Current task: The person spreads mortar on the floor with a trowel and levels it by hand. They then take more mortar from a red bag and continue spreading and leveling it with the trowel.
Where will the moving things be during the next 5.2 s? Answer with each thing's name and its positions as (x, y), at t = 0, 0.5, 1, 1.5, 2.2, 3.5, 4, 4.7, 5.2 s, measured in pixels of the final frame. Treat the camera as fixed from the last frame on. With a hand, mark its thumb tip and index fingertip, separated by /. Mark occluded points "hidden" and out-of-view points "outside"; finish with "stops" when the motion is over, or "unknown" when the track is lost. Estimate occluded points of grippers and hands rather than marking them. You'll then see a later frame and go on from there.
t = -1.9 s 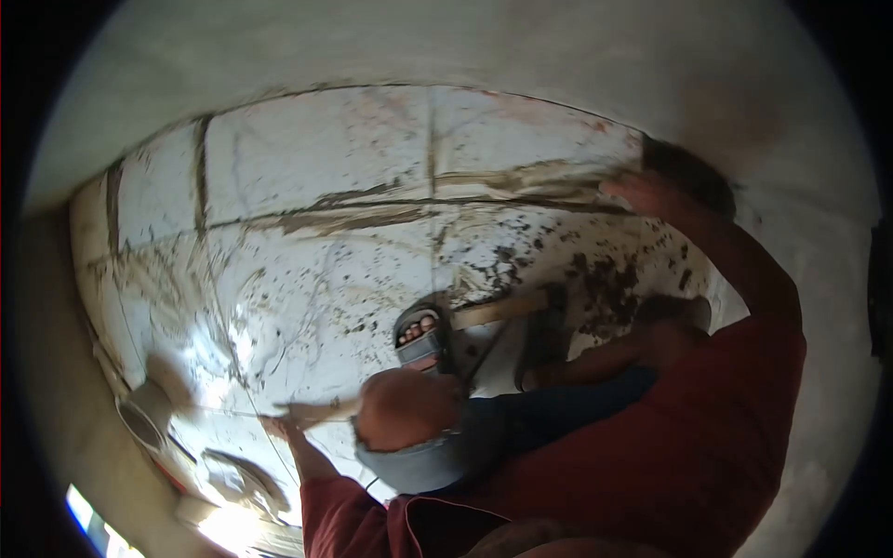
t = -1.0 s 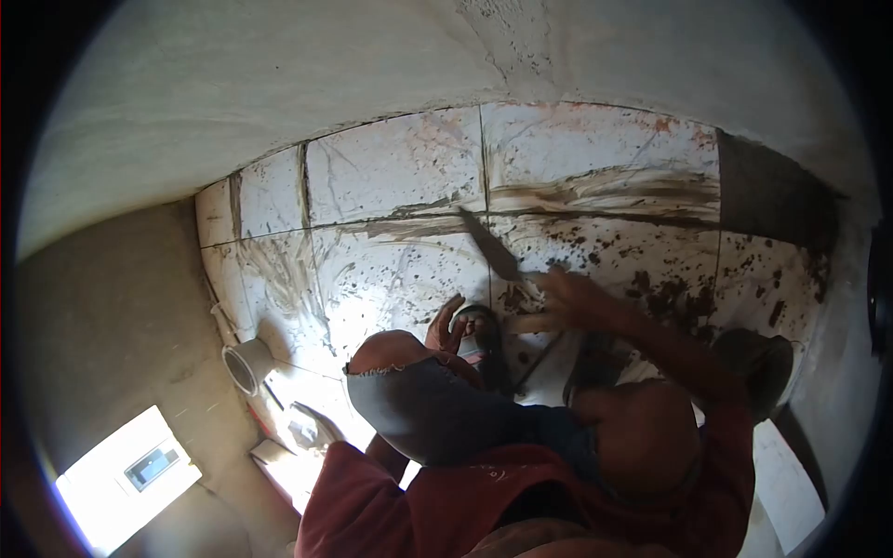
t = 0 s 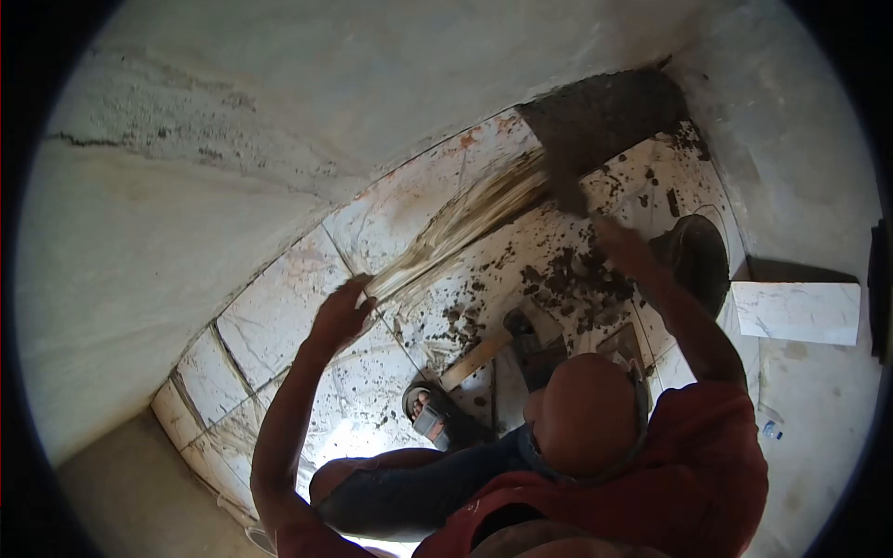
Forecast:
pointed trowel with wooden handle: (567, 188) (590, 154) (555, 137) (567, 140) (590, 171) (589, 133) (561, 134) (598, 131) (596, 130)
left hand: (373, 298)/(367, 276) (437, 317)/(433, 286) (423, 301)/(411, 262) (424, 303)/(412, 264) (424, 303)/(411, 264) stops
right hand: (599, 238)/(596, 221) (607, 208)/(605, 189) (594, 162)/(591, 149) (604, 158)/(598, 142) (635, 196)/(629, 187) (616, 178)/(613, 152) (597, 157)/(589, 133) (625, 169)/(628, 149) (600, 167)/(610, 162)

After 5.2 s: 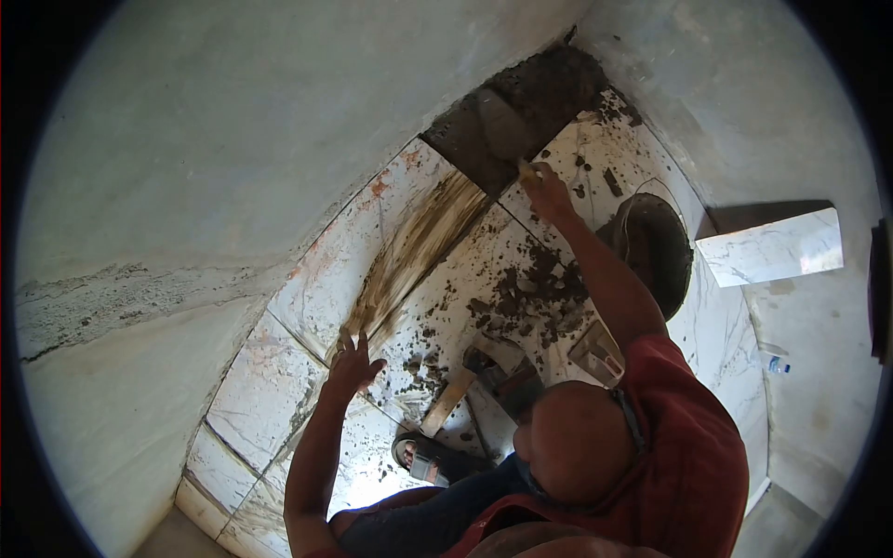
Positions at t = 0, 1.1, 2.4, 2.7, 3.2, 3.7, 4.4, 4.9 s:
pointed trowel with wooden handle: (508, 135) (512, 137) (512, 137) (512, 137) (512, 137) (512, 137) (549, 157) (594, 178)
dark mortar bucket: (646, 257) (646, 257) (646, 257) (652, 264) (673, 278) (705, 293) stops
hatchet with wooden handle: (455, 391) (455, 391) (474, 374) (472, 366) (427, 361) (430, 370) (434, 375) (436, 367)
left hand: (386, 361)/(360, 327) (389, 351)/(375, 333) (464, 406)/(468, 370) (461, 397)/(467, 357) (412, 381)/(415, 357) (434, 388)/(417, 359) (436, 407)/(423, 368) (449, 373)/(441, 344)
right hand: (520, 176)/(531, 164) (510, 245)/(503, 235) (666, 344)/(653, 339) (706, 263)/(684, 264) (720, 270)/(703, 282) (678, 244)/(675, 231) (574, 225)/(580, 199) (611, 229)/(603, 228)

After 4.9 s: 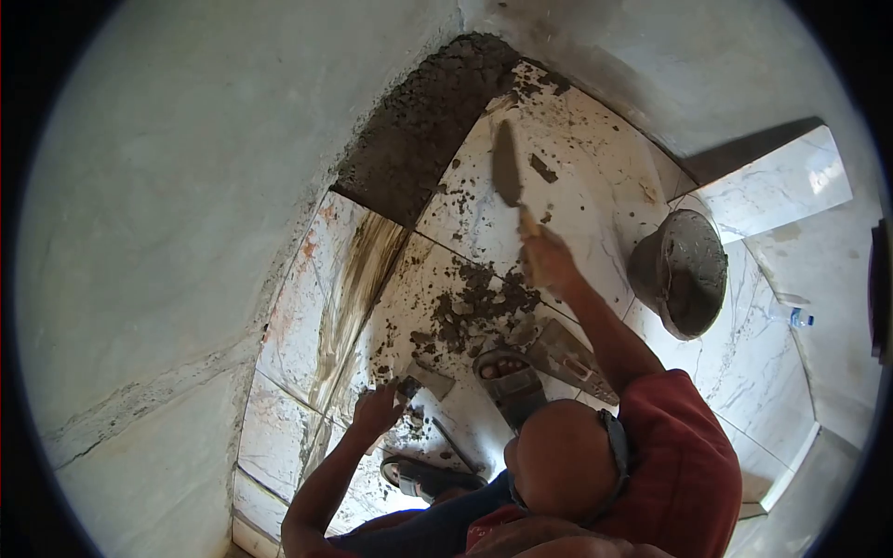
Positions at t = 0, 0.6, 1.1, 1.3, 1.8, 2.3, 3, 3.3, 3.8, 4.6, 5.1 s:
pointed trowel with wooden handle: (508, 174) (483, 190) (538, 190) (503, 231) (465, 226) (422, 258) (364, 323) (368, 325) (351, 350) (567, 141) (500, 91)
left hand: (403, 405)/(394, 378) (403, 414)/(389, 388) (388, 425)/(370, 402) (381, 437)/(362, 415) (375, 455)/(359, 439) (373, 481)/(355, 467) (385, 533)/(388, 524) (375, 525)/(388, 523) (353, 488)/(354, 490) unknown
right hand: (526, 234)/(521, 233) (514, 240)/(508, 244) (535, 257)/(538, 247) (534, 293)/(532, 269) (507, 285)/(501, 258) (472, 306)/(456, 286) (402, 345)/(381, 335) (399, 349)/(382, 339) (391, 392)/(376, 359) (547, 179)/(552, 171) (463, 122)/(462, 117)

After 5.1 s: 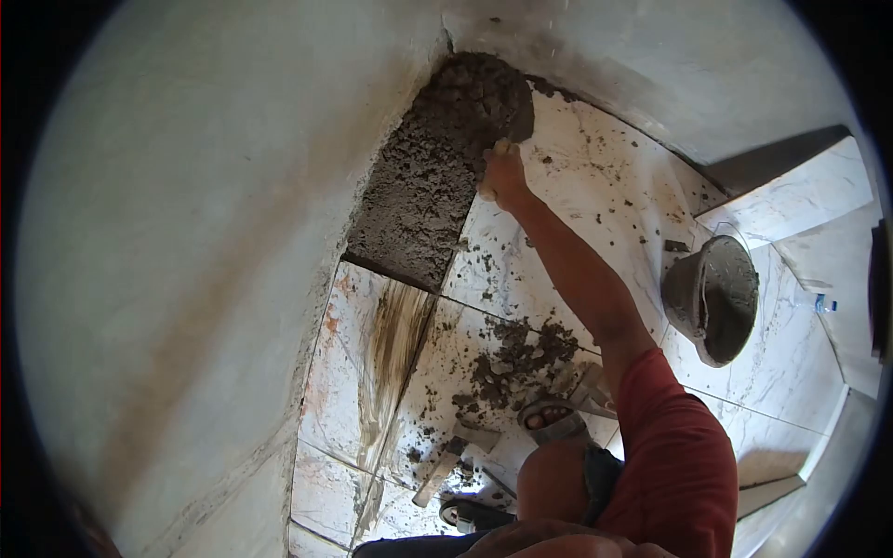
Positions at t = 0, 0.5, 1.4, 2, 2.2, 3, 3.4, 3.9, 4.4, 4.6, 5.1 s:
pointed trowel with wooden handle: (508, 123) (482, 117) (472, 122) (471, 122) (468, 123) (484, 136) stops
right hand: (474, 167)/(472, 161) (456, 134)/(457, 130) (474, 142)/(476, 140) (467, 147)/(470, 145) (470, 152)/(471, 150) (581, 358)/(577, 333) outside unknown

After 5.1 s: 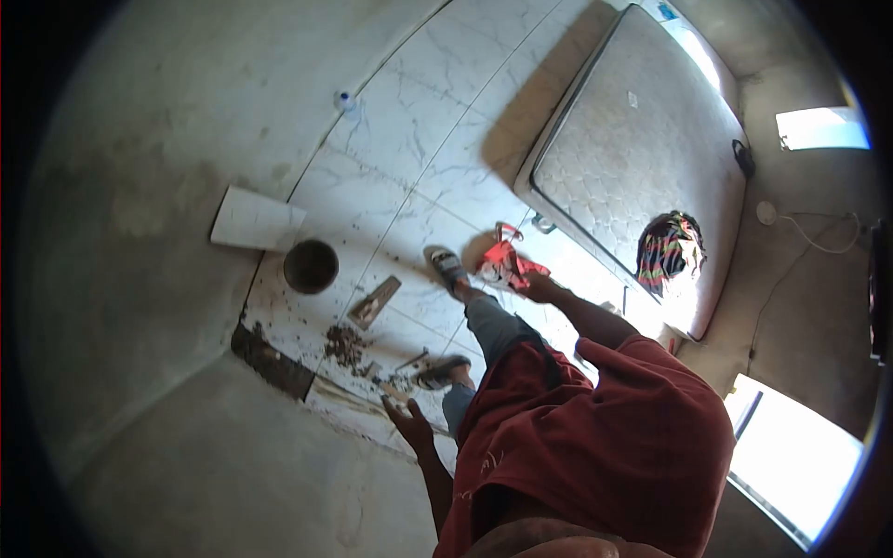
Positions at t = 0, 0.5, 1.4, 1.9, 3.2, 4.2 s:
red bag with handles: (508, 265) (508, 265) (499, 261) (422, 270) (394, 319) (351, 339)
left hand: (409, 397)/(380, 393) (406, 308)/(401, 307) (431, 321)/(434, 326) (392, 292)/(397, 284) (364, 343)/(362, 335) (357, 368)/(350, 361)
right hand: (513, 289)/(514, 274) (522, 233)/(521, 231) (493, 261)/(491, 259) (430, 304)/(427, 304) (410, 300)/(412, 297) (351, 331)/(350, 298)

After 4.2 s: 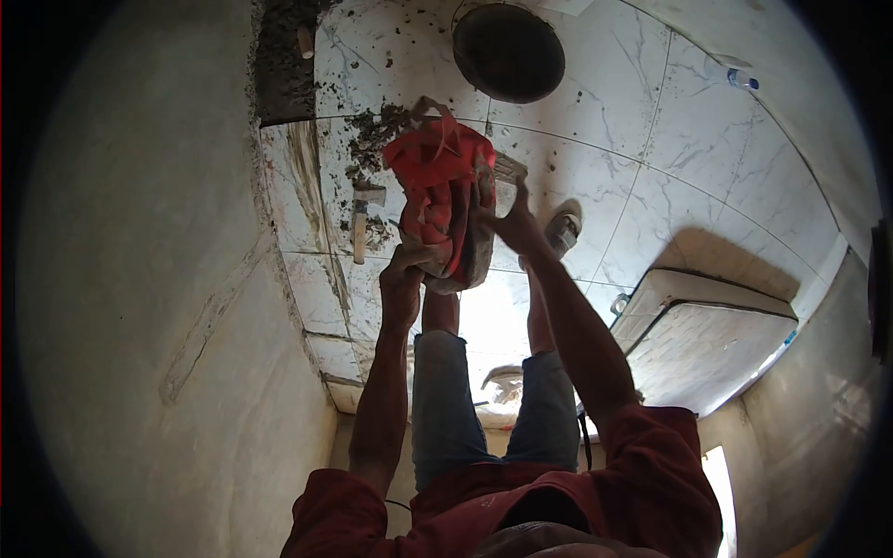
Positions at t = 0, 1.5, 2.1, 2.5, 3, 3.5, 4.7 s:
red bag with handles: (444, 199) (535, 223) (545, 257) (493, 250) (409, 212) (351, 227) (352, 104)
left hand: (421, 267)/(427, 253) (489, 237)/(492, 224) (554, 321)/(543, 311) (442, 320)/(435, 308) (369, 292)/(358, 275) (335, 298)/(327, 294) (402, 148)/(395, 135)
right hand: (475, 213)/(521, 175) (598, 262)/(599, 247) (550, 241)/(559, 201) (566, 239)/(556, 240) (521, 204)/(527, 207) (442, 206)/(450, 195) (355, 74)/(339, 43)

